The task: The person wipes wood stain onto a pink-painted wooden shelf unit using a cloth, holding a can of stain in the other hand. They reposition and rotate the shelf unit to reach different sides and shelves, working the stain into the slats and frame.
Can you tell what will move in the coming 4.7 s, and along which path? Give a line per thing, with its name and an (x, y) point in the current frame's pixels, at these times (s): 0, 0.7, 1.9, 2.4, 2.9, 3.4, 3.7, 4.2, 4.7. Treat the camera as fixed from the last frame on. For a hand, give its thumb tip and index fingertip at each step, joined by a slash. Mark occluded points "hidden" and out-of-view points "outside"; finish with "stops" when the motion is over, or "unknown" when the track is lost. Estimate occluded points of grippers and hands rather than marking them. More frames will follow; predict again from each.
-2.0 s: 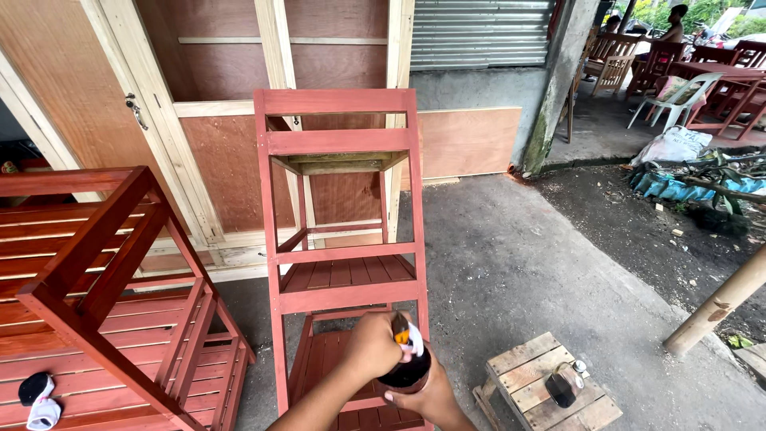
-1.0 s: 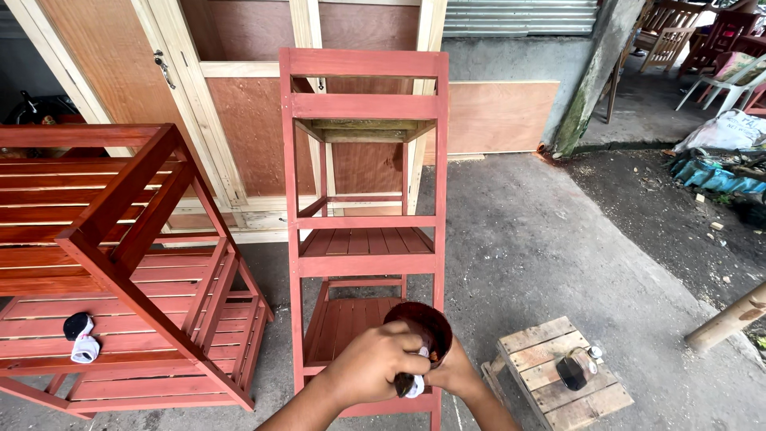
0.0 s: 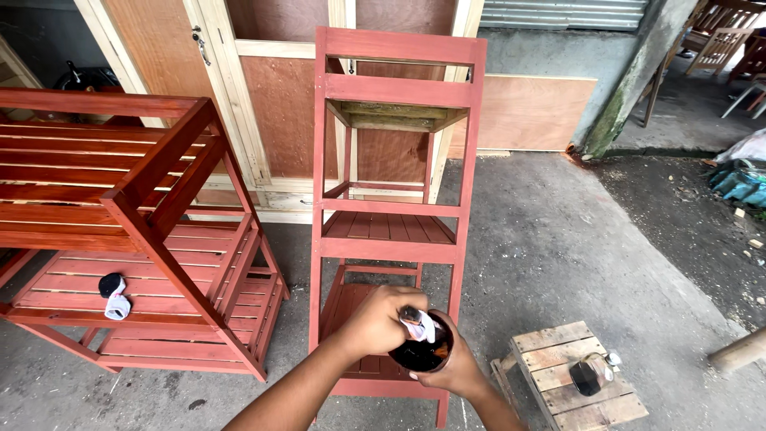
can of wood stain: (425, 347) (419, 328) (398, 342) (407, 343) (409, 333) (404, 351) (401, 352) (391, 348) (405, 372)
cloth-wrapped brush: (419, 328) (399, 301) (384, 308) (393, 351) (396, 354) (386, 330) (381, 323) (362, 320) (360, 339)
left hand: (421, 326)/(412, 316) (403, 304)/(396, 294) (384, 309)/(383, 298) (385, 351)/(389, 341) (400, 367)/(391, 348) (388, 338)/(377, 325) (389, 330)/(379, 322) (366, 322)/(364, 311) (347, 335)/(348, 329)
right hand: (414, 374)/(426, 313) (399, 357)/(430, 303) (385, 374)/(405, 310) (390, 380)/(397, 318) (398, 366)/(406, 311) (393, 381)/(404, 325) (386, 378)/(410, 322) (372, 376)/(402, 323) (386, 393)/(413, 343)

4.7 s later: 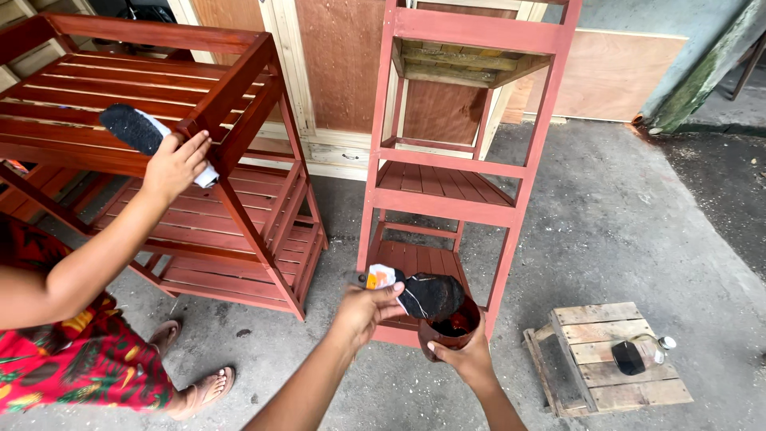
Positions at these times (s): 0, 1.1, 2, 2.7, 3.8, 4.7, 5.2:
can of wood stain: (450, 327) (400, 402) (450, 403) (441, 396) (448, 405) outside outside
cloth-wrapped brush: (410, 290) (316, 363) (365, 368) (363, 385) (362, 392) (436, 377) (444, 381)
left hand: (399, 285)/(398, 279) (310, 363)/(308, 357) (381, 387)/(379, 377) (383, 396)/(379, 389) (383, 401)/(380, 394) (430, 372)/(429, 372) (436, 373)/(437, 375)
right hand: (430, 343)/(460, 301) (377, 410)/(416, 381) (437, 423)/(457, 387) (432, 418)/(445, 382) (438, 425)/(455, 389) outside/(511, 422) outside

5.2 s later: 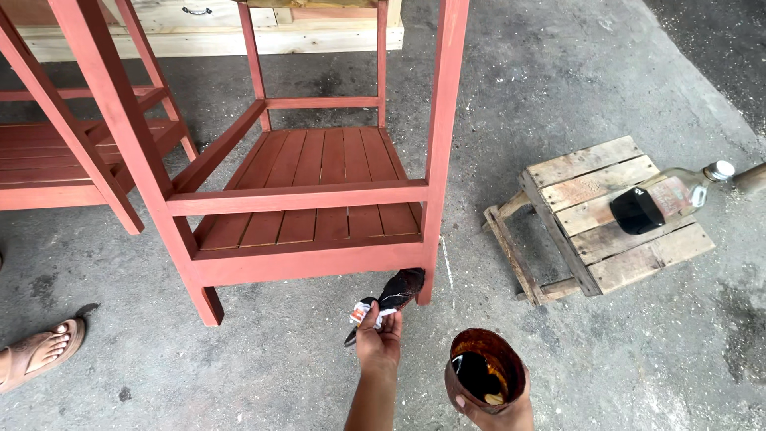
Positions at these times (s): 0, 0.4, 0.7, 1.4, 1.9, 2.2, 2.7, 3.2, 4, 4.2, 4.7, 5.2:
can of wood stain: (485, 372) (476, 371) (466, 369) (488, 359) (486, 347) (484, 333) (473, 316) (475, 314) (484, 313) (477, 298) (464, 257) (474, 265)
cloth-wrapped brush: (385, 304) (381, 334) (373, 339) (414, 334) (401, 324) (331, 286) (362, 258) (376, 256) (386, 267) (392, 264) (364, 251) (368, 249)
left hand: (372, 296)/(374, 298) (371, 323)/(369, 324) (371, 331)/(364, 327) (408, 349)/(416, 337) (398, 343)/(397, 323) (325, 288)/(320, 286) (352, 252)/(352, 253) (368, 245)/(366, 245) (368, 264)/(376, 262) (374, 261)/(380, 259) (355, 237)/(354, 237) (361, 237)/(356, 238)
right hand: (457, 390)/(499, 348) (449, 395)/(491, 351) (439, 395)/(482, 350) (463, 382)/(503, 338) (463, 368)/(499, 320) (461, 361)/(494, 307) (446, 333)/(487, 281) (439, 323)/(493, 286) (448, 326)/(504, 293) (441, 318)/(501, 281) (431, 280)/(486, 242) (440, 287)/(491, 252)

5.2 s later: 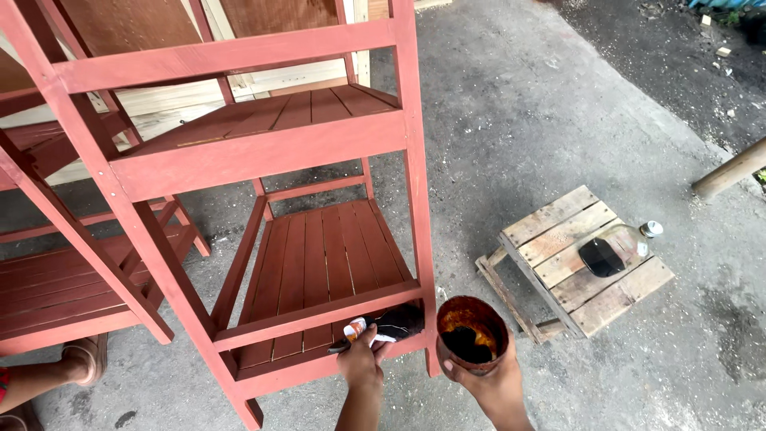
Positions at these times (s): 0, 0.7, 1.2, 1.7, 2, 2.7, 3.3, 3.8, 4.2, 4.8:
can of wood stain: (472, 336) (490, 336) (482, 340) (490, 352) (502, 357) (499, 357) (443, 354) (436, 361) (437, 375) (440, 375)
cloth-wrapped brush: (378, 328) (392, 322) (361, 320) (374, 329) (408, 318) (392, 318) (282, 340) (290, 370) (366, 359) (296, 361)
left hand: (371, 319)/(366, 319) (393, 313)/(393, 324) (363, 316)/(354, 316) (372, 323)/(371, 322) (415, 318)/(408, 320) (396, 312)/(395, 317) (287, 342)/(277, 334) (284, 373)/(288, 358) (365, 361)/(372, 347) (286, 368)/(294, 351)
right hand: (446, 362)/(484, 320) (464, 362)/(503, 320) (458, 366)/(495, 324) (465, 379)/(507, 338) (476, 380)/(517, 340) (472, 380)/(514, 343) (421, 380)/(458, 339) (416, 390)/(452, 342) (415, 404)/(454, 358) (417, 402)/(457, 361)

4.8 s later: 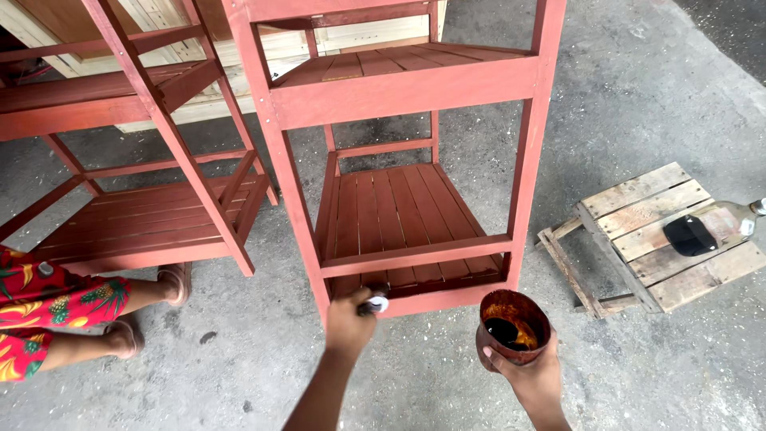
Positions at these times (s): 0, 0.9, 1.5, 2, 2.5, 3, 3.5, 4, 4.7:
can of wood stain: (512, 329) (504, 315) (488, 315) (469, 310) (460, 303) (454, 307) (465, 307) (469, 303) (475, 311)
cloth-wrapped brush: (375, 302) (356, 299) (354, 294) (357, 300) (356, 302) (361, 299) (357, 297) (357, 303) (355, 294)
left hand: (366, 307)/(373, 292) (376, 301)/(372, 294) (372, 295)/(368, 283) (377, 300)/(373, 292) (368, 313)/(370, 301) (377, 306)/(378, 298) (375, 299)/(372, 290) (379, 318)/(371, 309) (386, 302)/(378, 283)
right hand: (489, 350)/(530, 319) (489, 342)/(518, 294) (480, 345)/(493, 292) (461, 339)/(480, 278) (449, 335)/(469, 283) (447, 341)/(466, 283) (458, 338)/(474, 286) (457, 336)/(480, 282) (463, 344)/(486, 290)

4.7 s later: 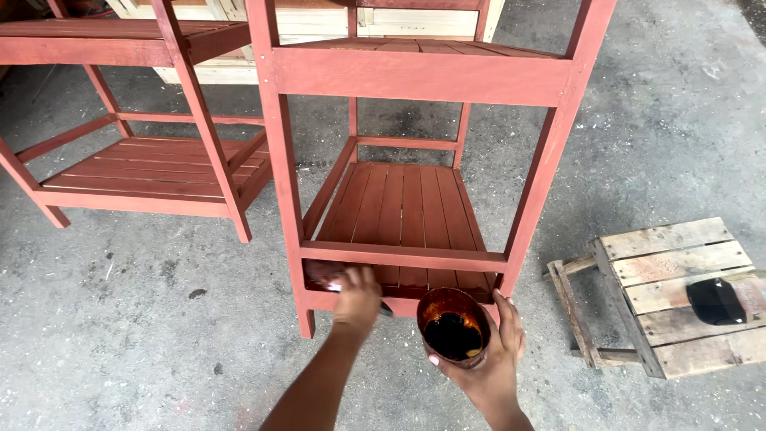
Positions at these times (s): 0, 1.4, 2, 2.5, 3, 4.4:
can of wood stain: (454, 328) (458, 331) (451, 314) (446, 308) (443, 312) (446, 219)
cloth-wrapped brush: (339, 283) (338, 290) (289, 222) (346, 213) (359, 228) (322, 159)
left hand: (368, 298)/(365, 277) (349, 294)/(350, 286) (300, 227)/(293, 218) (346, 220)/(343, 212) (350, 231)/(345, 219) (347, 187)/(341, 171)
right hand: (433, 359)/(470, 309) (436, 360)/(476, 312) (430, 343)/(476, 293) (426, 336)/(471, 280) (420, 340)/(470, 284) (420, 251)/(475, 190)

